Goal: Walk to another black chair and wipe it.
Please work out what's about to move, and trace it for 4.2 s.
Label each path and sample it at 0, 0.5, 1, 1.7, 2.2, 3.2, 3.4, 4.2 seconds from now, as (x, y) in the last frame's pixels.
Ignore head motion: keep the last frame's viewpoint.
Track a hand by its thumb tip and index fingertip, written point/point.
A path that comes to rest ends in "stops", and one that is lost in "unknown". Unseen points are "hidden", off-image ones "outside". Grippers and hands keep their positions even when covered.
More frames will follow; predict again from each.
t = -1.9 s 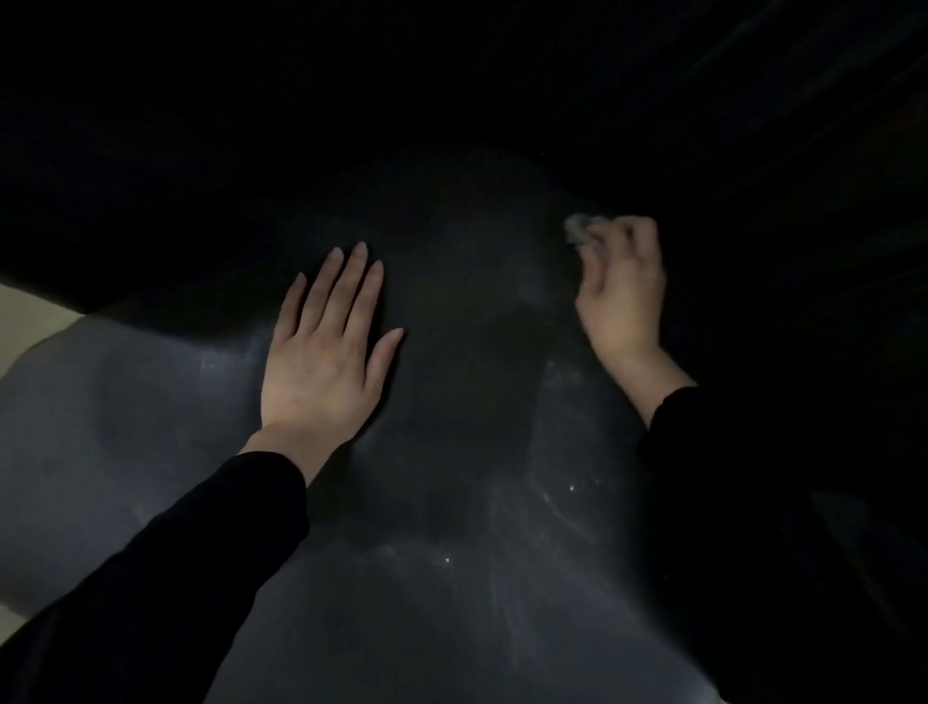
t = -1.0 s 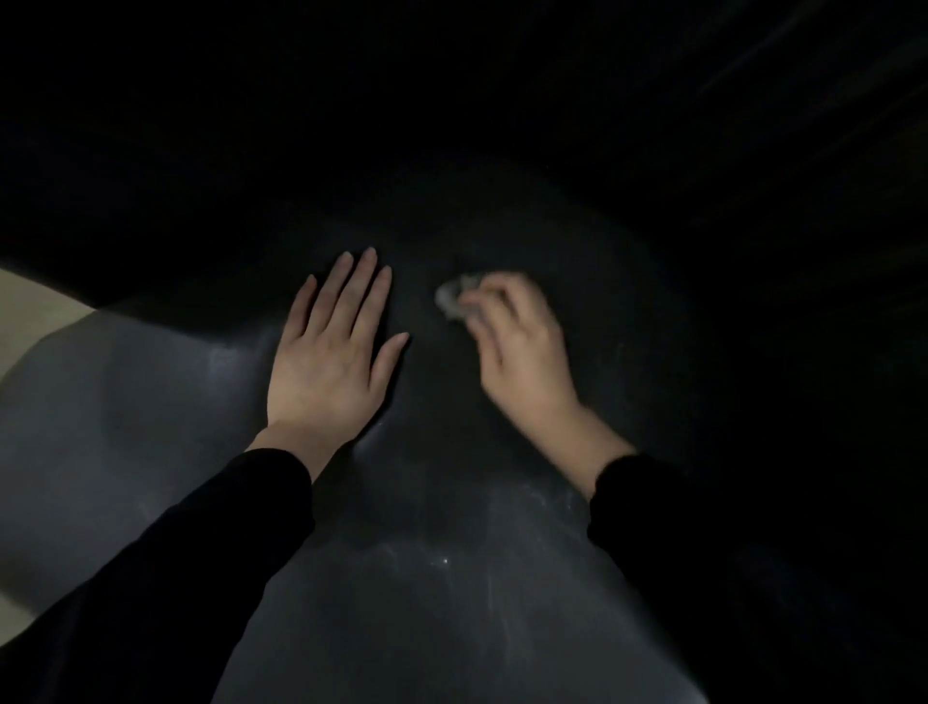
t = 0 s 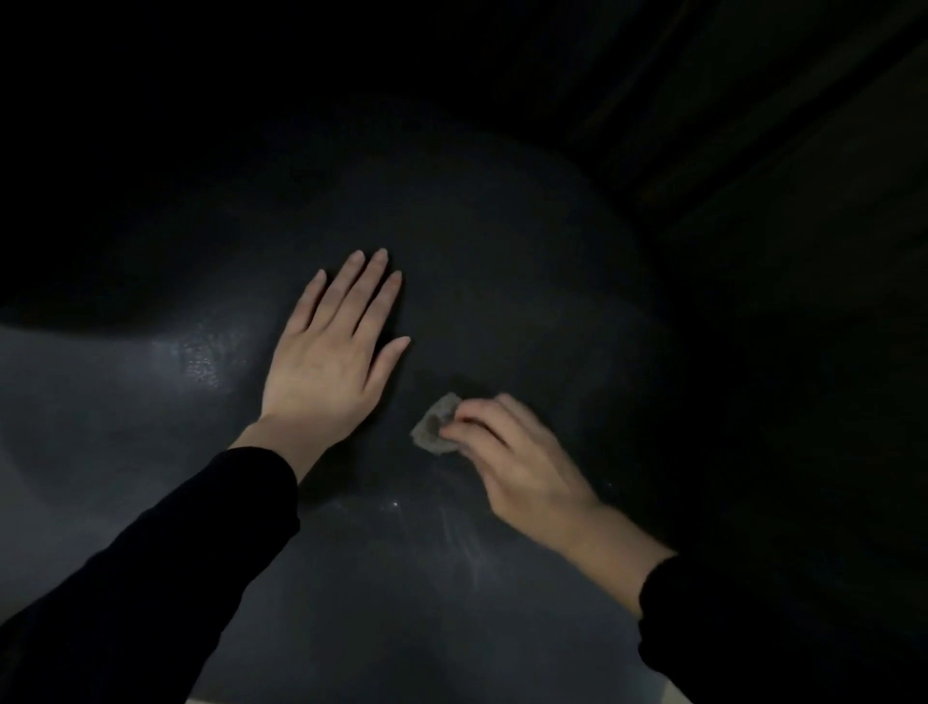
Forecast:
gray cloth: (439, 424) (507, 355) (606, 275) (656, 329) (640, 423) (671, 452) (612, 499) (522, 563)
right hand: (469, 436)/(452, 419) (529, 373)/(518, 361) (617, 295)/(611, 284) (661, 355)/(662, 337) (651, 449)/(642, 429) (672, 474)/(681, 456) (608, 520)/(616, 507) (510, 585)/(522, 562)

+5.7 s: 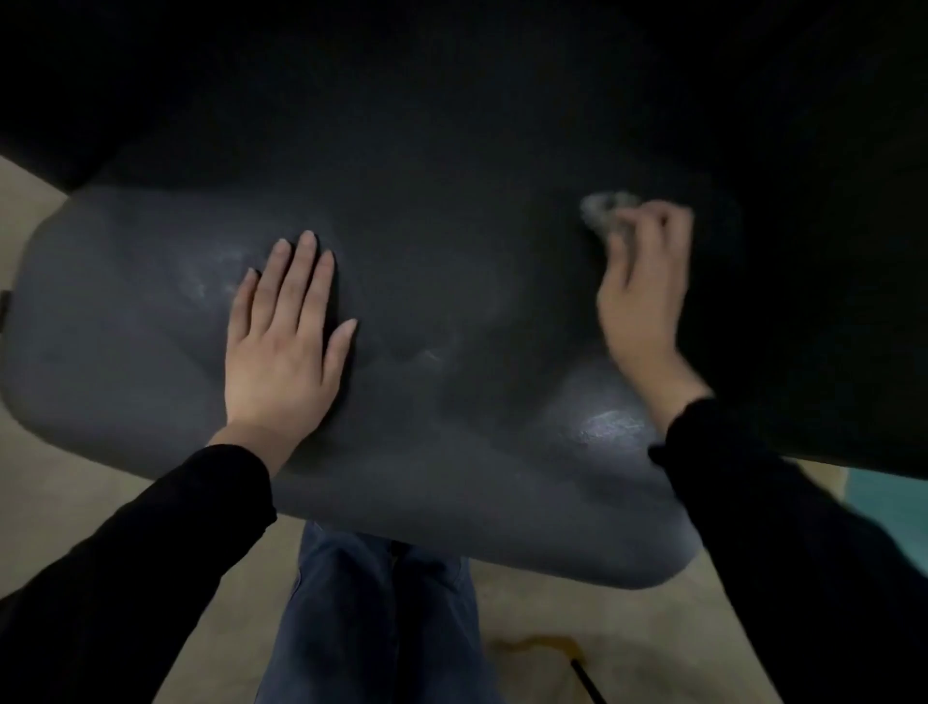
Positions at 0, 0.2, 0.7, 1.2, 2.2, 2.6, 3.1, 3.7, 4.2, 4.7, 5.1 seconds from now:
gray cloth: (608, 213) (550, 194) (497, 254) (354, 362) (393, 479) (487, 352) (576, 477) (588, 474) (668, 488) (394, 395) (532, 340)
left hand: (345, 311)/(313, 245) (344, 311)/(312, 246) (343, 313)/(309, 245) (279, 426)/(210, 385) (226, 484)/(166, 453) (381, 427)/(328, 383) (407, 411)/(357, 368) (406, 411)/(358, 367) (381, 405)/(335, 357) (228, 379)/(171, 331) (133, 370)/(59, 331)
right hand: (621, 237)/(616, 225) (564, 216)/(562, 205) (516, 271)/(507, 261) (394, 371)/(358, 364) (427, 473)/(383, 494) (514, 355)/(499, 354) (588, 493)/(583, 473) (579, 492)/(583, 479) (658, 497)/(669, 486) (378, 412)/(386, 396) (520, 351)/(531, 339)

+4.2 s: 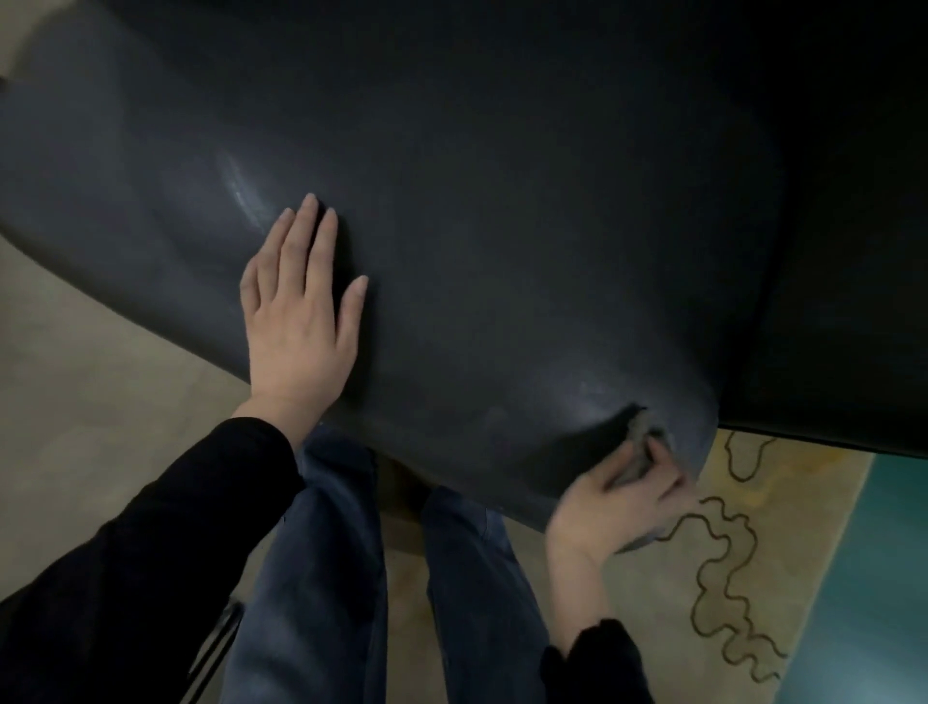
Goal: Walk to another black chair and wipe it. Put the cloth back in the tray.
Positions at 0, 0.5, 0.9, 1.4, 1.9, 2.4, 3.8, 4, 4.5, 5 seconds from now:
gray cloth: (647, 440) (369, 261) (528, 238) (97, 99) (42, 134) outside hidden hidden hidden hidden
left hand: (353, 271)/(315, 209) (198, 203)/(149, 138) (103, 172)/(36, 115) (23, 194)/outside (47, 239)/outside outside unknown
right hand: (634, 447)/(648, 440) (347, 274)/(360, 261) (512, 247)/(527, 239) (98, 126)/(103, 109) (46, 140)/(42, 130) outside unknown

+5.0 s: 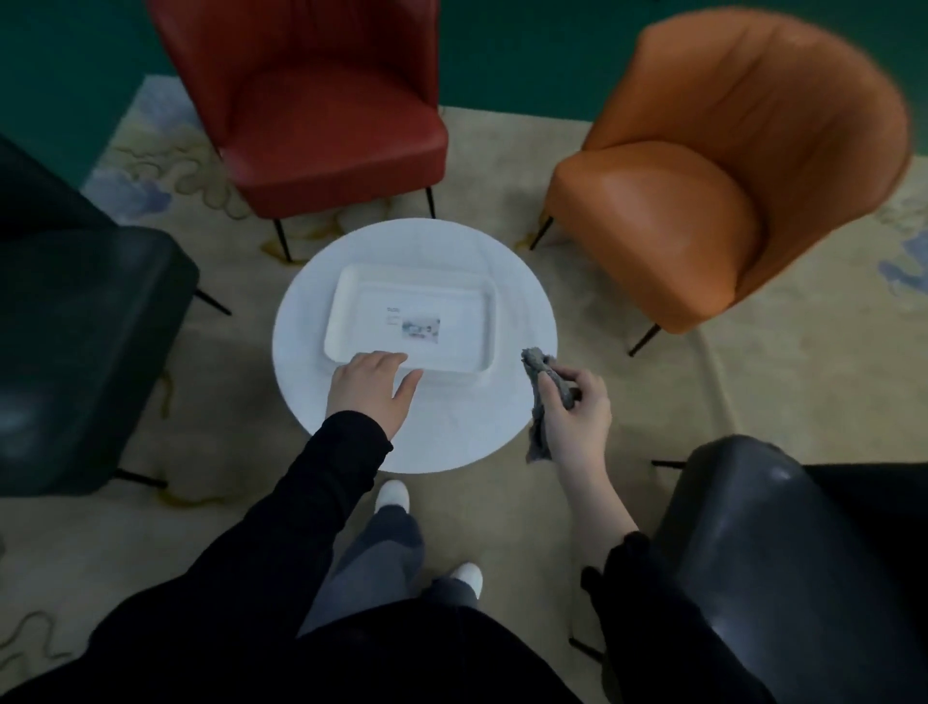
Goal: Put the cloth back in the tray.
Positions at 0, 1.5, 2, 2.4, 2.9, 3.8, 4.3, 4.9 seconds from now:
gray cloth: (541, 398) (413, 255) (414, 256) (406, 243) (421, 249) (414, 278) (412, 298) (409, 329)
left hand: (412, 367)/(399, 354) (404, 237)/(420, 247) (397, 238)/(411, 243) (403, 222)/(411, 238) (423, 237)/(423, 234) (388, 250)/(393, 271) (389, 281)/(383, 298) (389, 313)/(375, 312)
right hand: (549, 377)/(549, 372) (425, 241)/(421, 239) (433, 233)/(418, 242) (405, 231)/(409, 228) (437, 224)/(430, 237) (439, 248)/(436, 268) (437, 277)/(435, 293) (434, 318)/(444, 307)

